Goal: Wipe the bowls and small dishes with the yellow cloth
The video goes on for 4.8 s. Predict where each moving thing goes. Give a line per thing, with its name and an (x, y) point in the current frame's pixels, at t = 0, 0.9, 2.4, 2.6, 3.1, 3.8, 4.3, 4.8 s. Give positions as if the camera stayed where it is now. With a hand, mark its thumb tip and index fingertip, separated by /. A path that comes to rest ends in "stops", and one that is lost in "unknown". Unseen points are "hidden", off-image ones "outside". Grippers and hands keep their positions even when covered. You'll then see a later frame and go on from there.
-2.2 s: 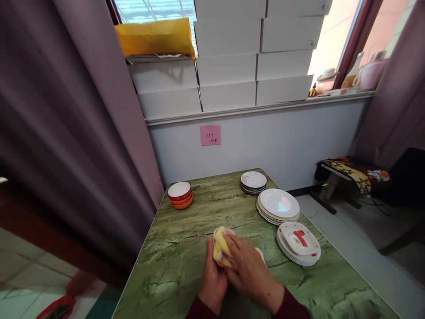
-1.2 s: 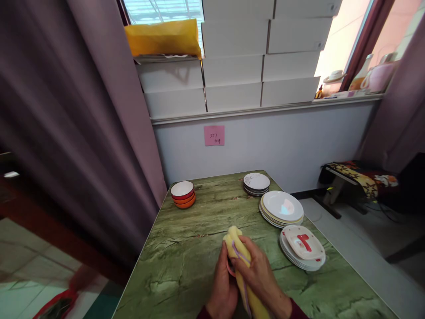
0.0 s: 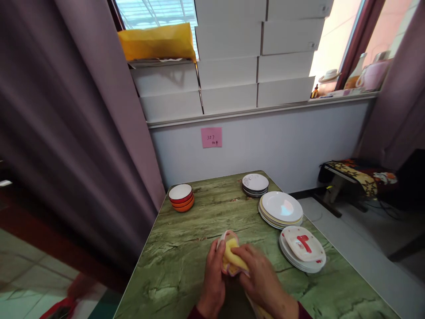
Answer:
yellow cloth: (233, 255) (234, 259) (248, 261) (255, 241) (247, 247) (250, 245) (243, 248) (253, 265)
small pink patterned dish: (230, 250) (233, 253) (233, 250) (237, 244) (228, 256) (232, 251) (228, 255) (233, 251)
left hand: (226, 242)/(228, 240) (225, 247)/(228, 242) (230, 259)/(234, 242) (239, 261)/(241, 246) (239, 256)/(240, 255) (238, 258)/(240, 256) (238, 257)/(241, 249) (238, 257)/(233, 238)
right hand: (245, 274)/(231, 253) (244, 281)/(229, 260) (247, 246)/(248, 237) (255, 247)/(256, 229) (254, 255)/(255, 231) (255, 251)/(253, 235) (250, 255)/(249, 234) (247, 246)/(246, 242)

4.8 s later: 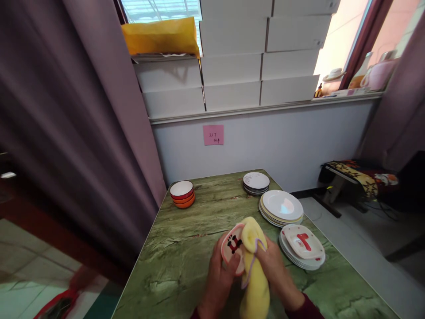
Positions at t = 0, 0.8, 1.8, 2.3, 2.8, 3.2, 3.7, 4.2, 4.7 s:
yellow cloth: (254, 261) (237, 257) (239, 269) (253, 264) (238, 270) (243, 263) (228, 248) (238, 265) (237, 281)
small pink patterned dish: (234, 247) (234, 269) (234, 254) (231, 258) (228, 261) (226, 263) (224, 249) (222, 250) (226, 250)
left hand: (239, 253)/(234, 234) (226, 245)/(233, 242) (228, 242)/(238, 243) unknown
right hand: (248, 243)/(247, 239) (239, 261)/(232, 248) (245, 280)/(232, 257) (247, 250)/(243, 241) (237, 269)/(231, 250) (255, 271)/(243, 257) (233, 256)/(227, 244) (234, 247)/(230, 233) (231, 270)/(226, 261)

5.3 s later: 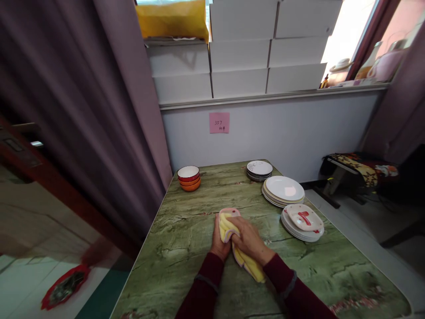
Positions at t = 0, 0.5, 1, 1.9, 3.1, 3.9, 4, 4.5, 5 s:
yellow cloth: (231, 234) (234, 218) (247, 253) (244, 235) (236, 228) (233, 228) (231, 228) (260, 242) (238, 240)
left hand: (220, 214)/(232, 214) (221, 213)/(231, 211) (221, 213)/(235, 216) (220, 215)/(231, 214) (229, 218)/(235, 214) (226, 215)/(235, 214) (225, 215)/(235, 216) (226, 219)/(230, 217) unknown
right hand: (234, 236)/(226, 221) (244, 223)/(233, 212) (236, 236)/(229, 231) (244, 229)/(248, 229) (235, 218)/(234, 208) (237, 232)/(233, 218) (234, 235)/(232, 223) (257, 228)/(253, 218) (241, 233)/(234, 217)

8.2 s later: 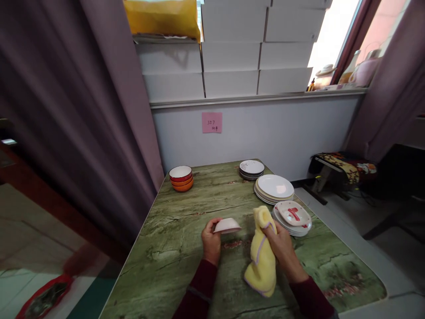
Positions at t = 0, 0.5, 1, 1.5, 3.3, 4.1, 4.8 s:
yellow cloth: (262, 251) (228, 247) (252, 246) (237, 253) (243, 247) (248, 261) (215, 248)
small pink patterned dish: (220, 224) (221, 224) (222, 224) (218, 228) hidden (218, 229) (213, 231)
right hand: (261, 224)/(260, 225) (234, 245)/(227, 225) (249, 225)/(248, 218) (233, 237)/(229, 223) (241, 229)/(232, 218) (238, 241)/(235, 242) (226, 255)/(212, 233)

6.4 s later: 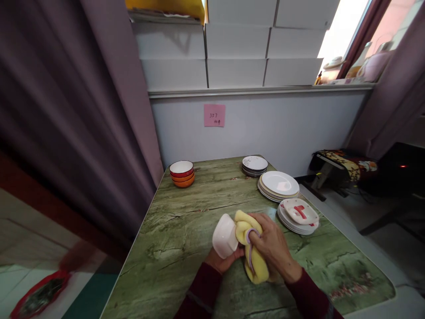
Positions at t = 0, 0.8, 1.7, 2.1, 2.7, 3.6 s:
yellow cloth: (251, 243) (249, 248) (239, 234) (243, 252) (230, 239) (251, 258)
small pink patterned dish: (225, 237) (225, 228) (234, 235) (235, 229) stops
left hand: (237, 234)/(240, 225) (221, 218)/(223, 214) (227, 219)/(242, 217) (224, 219)/(240, 219) (230, 224)/(240, 223) (243, 236)/(240, 218)
right hand: (254, 232)/(246, 217) (253, 242)/(242, 222) (250, 239)/(237, 222) (255, 249)/(242, 244) (243, 241)/(229, 230) (248, 248)/(247, 245)

